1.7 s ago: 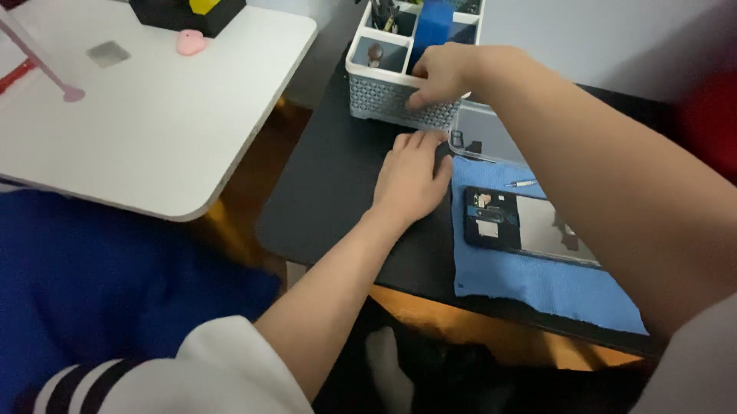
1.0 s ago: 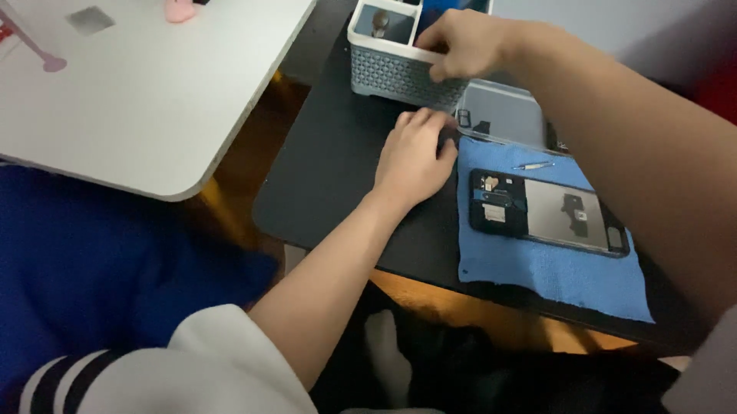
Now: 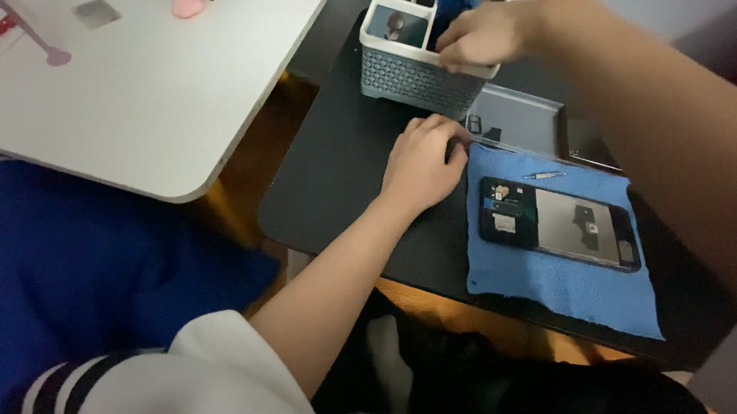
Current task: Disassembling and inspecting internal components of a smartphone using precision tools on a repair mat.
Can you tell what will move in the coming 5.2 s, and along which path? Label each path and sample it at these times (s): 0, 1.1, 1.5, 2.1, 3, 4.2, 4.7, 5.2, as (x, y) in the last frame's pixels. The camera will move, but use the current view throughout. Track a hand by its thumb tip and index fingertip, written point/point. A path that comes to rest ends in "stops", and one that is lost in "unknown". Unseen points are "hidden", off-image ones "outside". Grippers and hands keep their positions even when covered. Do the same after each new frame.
white-tipped metal screwdriver bit bundle: hidden hidden hidden (461, 41) (471, 31) (491, 66) (578, 160) (588, 187)
short gray metal bit holder: hidden hidden hidden (447, 39) (460, 28) (428, 90) hidden hidden
left hand: (460, 145)/(467, 141) (458, 144)/(464, 147) (458, 145)/(465, 146) (456, 144)/(463, 144) (454, 133)/(464, 124) (424, 84)/(426, 68) (515, 160)/(525, 150) (514, 178)/(529, 153)
right hand: (445, 63)/(441, 61) (418, 91)/(427, 71) (434, 82)/(428, 64) (471, 25)/(462, 29) (485, 8)/(470, 17) (500, 38)/(489, 50) (589, 141)/(578, 140) (606, 167)/(589, 166)

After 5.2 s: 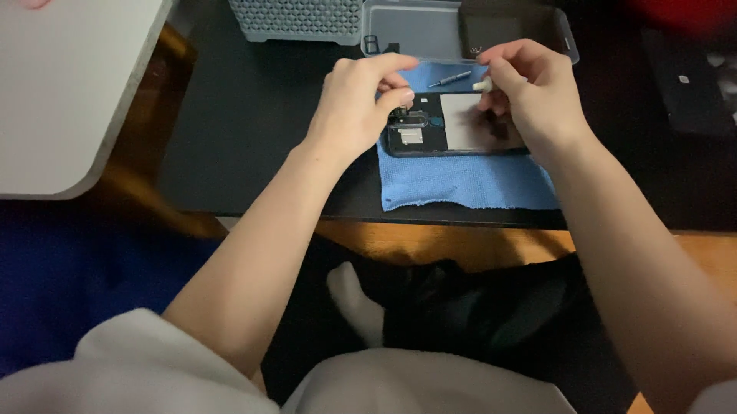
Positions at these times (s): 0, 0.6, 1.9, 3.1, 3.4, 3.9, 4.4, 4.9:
white-tipped metal screwdriver bit bundle: (484, 85) (491, 89) (485, 97) (443, 88) (451, 96) (460, 91) (551, 25) (496, 12)
left hand: (410, 95)/(418, 65) (439, 47)/(447, 19) (490, 37)/(506, 11) (437, 62)/(446, 56) (445, 78)/(442, 81) (434, 70)/(441, 71) (371, 56)/(365, 58) (372, 62)/(388, 63)
right hand: (494, 60)/(479, 63) (499, 66)/(491, 63) (500, 71)/(489, 70) (440, 45)/(437, 36) (440, 47)/(431, 38) (451, 19)/(418, 48) outside/(556, 22) outside/(497, 5)

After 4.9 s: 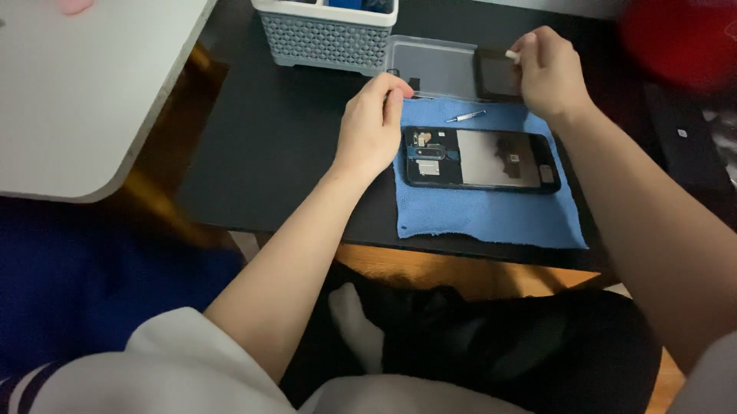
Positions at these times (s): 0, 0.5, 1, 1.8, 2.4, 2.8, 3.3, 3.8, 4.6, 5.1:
white-tipped metal screwdriver bit bundle: (514, 56) (520, 59) (526, 62) (533, 74) (530, 57) (528, 63) (526, 62) (543, 51) (539, 55) (539, 48)
left hand: (396, 92)/(410, 94) (396, 92)/(409, 97) (428, 70)/(447, 81) outside (368, 12)/(369, 21) (375, 9)/(373, 16) outside (533, 49)/(531, 58) (532, 60)/(515, 55) (524, 40)/(521, 39)
right hand: (525, 38)/(514, 50) (496, 66)/(496, 60) (526, 44)/(532, 60) (548, 52)/(529, 62) (541, 35)/(528, 44) (537, 45)/(528, 52) (540, 46)/(520, 52) (546, 45)/(530, 41) (548, 47)/(529, 44) (547, 41)/(533, 36)

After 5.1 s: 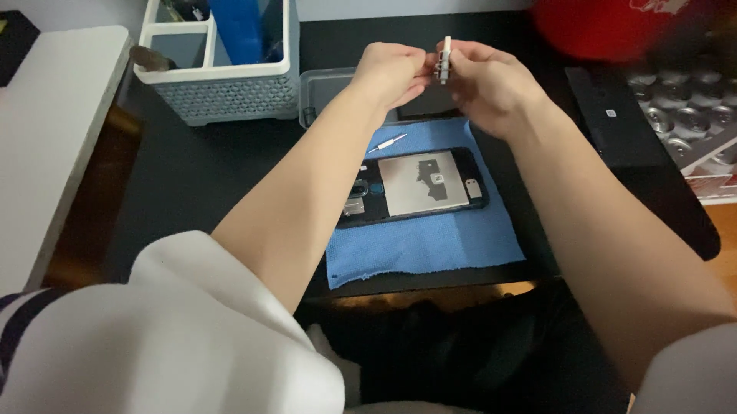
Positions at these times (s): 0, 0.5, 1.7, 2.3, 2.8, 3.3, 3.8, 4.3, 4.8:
white-tipped metal screwdriver bit bundle: (443, 61) (444, 59) (447, 66) (446, 66) (466, 54) (506, 82) (497, 95) (511, 84) (510, 106)
left hand: (428, 56)/(429, 53) (453, 58)/(449, 58) (445, 59)/(438, 63) (431, 64)/(440, 71) (414, 79)/(420, 88) (420, 86)/(416, 85) (409, 80)/(415, 85) (433, 76)/(439, 76) (504, 101)/(511, 76)
right hand: (449, 53)/(434, 51) (448, 59)/(445, 53) (454, 55)/(448, 56) (451, 60)/(444, 58) (476, 52)/(468, 46) (523, 82)/(513, 75) (510, 95)/(509, 83) (538, 75)/(505, 91) (527, 84)/(508, 115)

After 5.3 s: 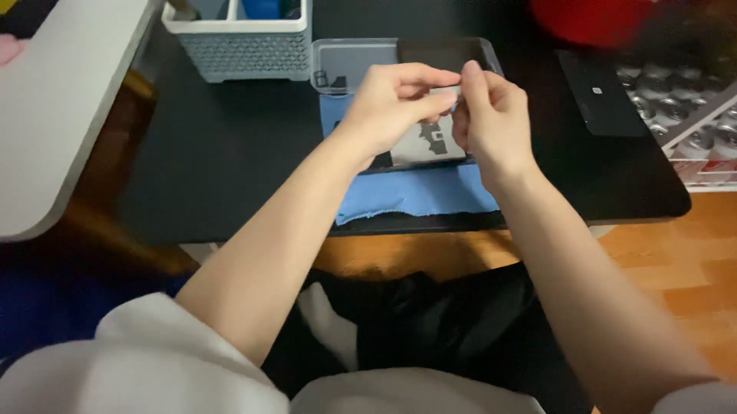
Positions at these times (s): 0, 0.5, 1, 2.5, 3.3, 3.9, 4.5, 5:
white-tipped metal screwdriver bit bundle: (449, 97) (260, 102) (257, 91) stops
thin silver precision screwdriver: (396, 107) (396, 107) (396, 107) hidden (384, 104) (382, 118) (380, 144) (373, 146)
left hand: (453, 98)/(460, 81) (266, 104)/(260, 101) (311, 126)/(314, 103) (360, 156)/(359, 129) (357, 132)/(351, 122) (346, 130)/(350, 123) stops
right hand: (469, 64)/(465, 107) (452, 109)/(453, 146) (453, 136)/(453, 126) (414, 100)/(390, 90) (396, 104)/(397, 99) (379, 127)/(380, 119) (378, 118)/(376, 134) (369, 124)/(370, 140)

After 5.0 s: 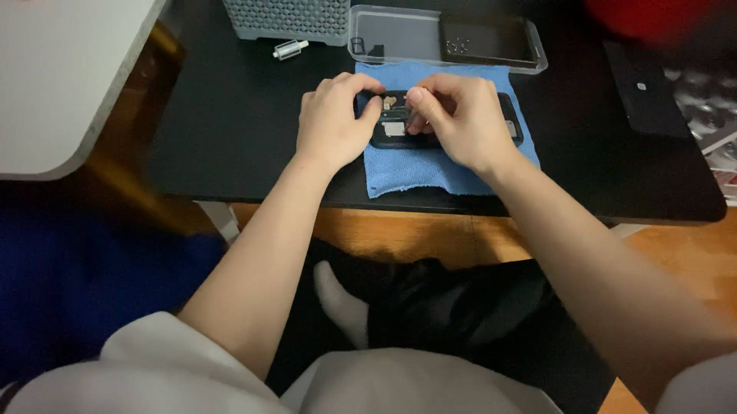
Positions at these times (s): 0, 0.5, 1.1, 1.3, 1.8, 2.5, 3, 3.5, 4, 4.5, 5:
thin silver precision screwdriver: (410, 116) (412, 115) (412, 116) (410, 117) (405, 100) hidden hidden hidden hidden (406, 107) (401, 91)
left hand: (377, 99)/(384, 93) (376, 98)/(385, 93) (376, 99)/(386, 93) (377, 98)/(385, 93) (388, 101)/(385, 91) (400, 127)/(402, 113) (417, 121)/(409, 121) (409, 123)/(413, 114) (412, 124)/(407, 113) (358, 101)/(381, 94) (359, 101)/(377, 99)
right hand: (409, 91)/(407, 110) (414, 89)/(409, 105) (413, 90)/(408, 108) (408, 92)/(405, 108) (396, 104)/(427, 119) (408, 113)/(408, 120) (383, 104)/(428, 105) (400, 106)/(411, 102) (395, 96)/(438, 105) (421, 99)/(407, 105) (391, 95)/(411, 107)

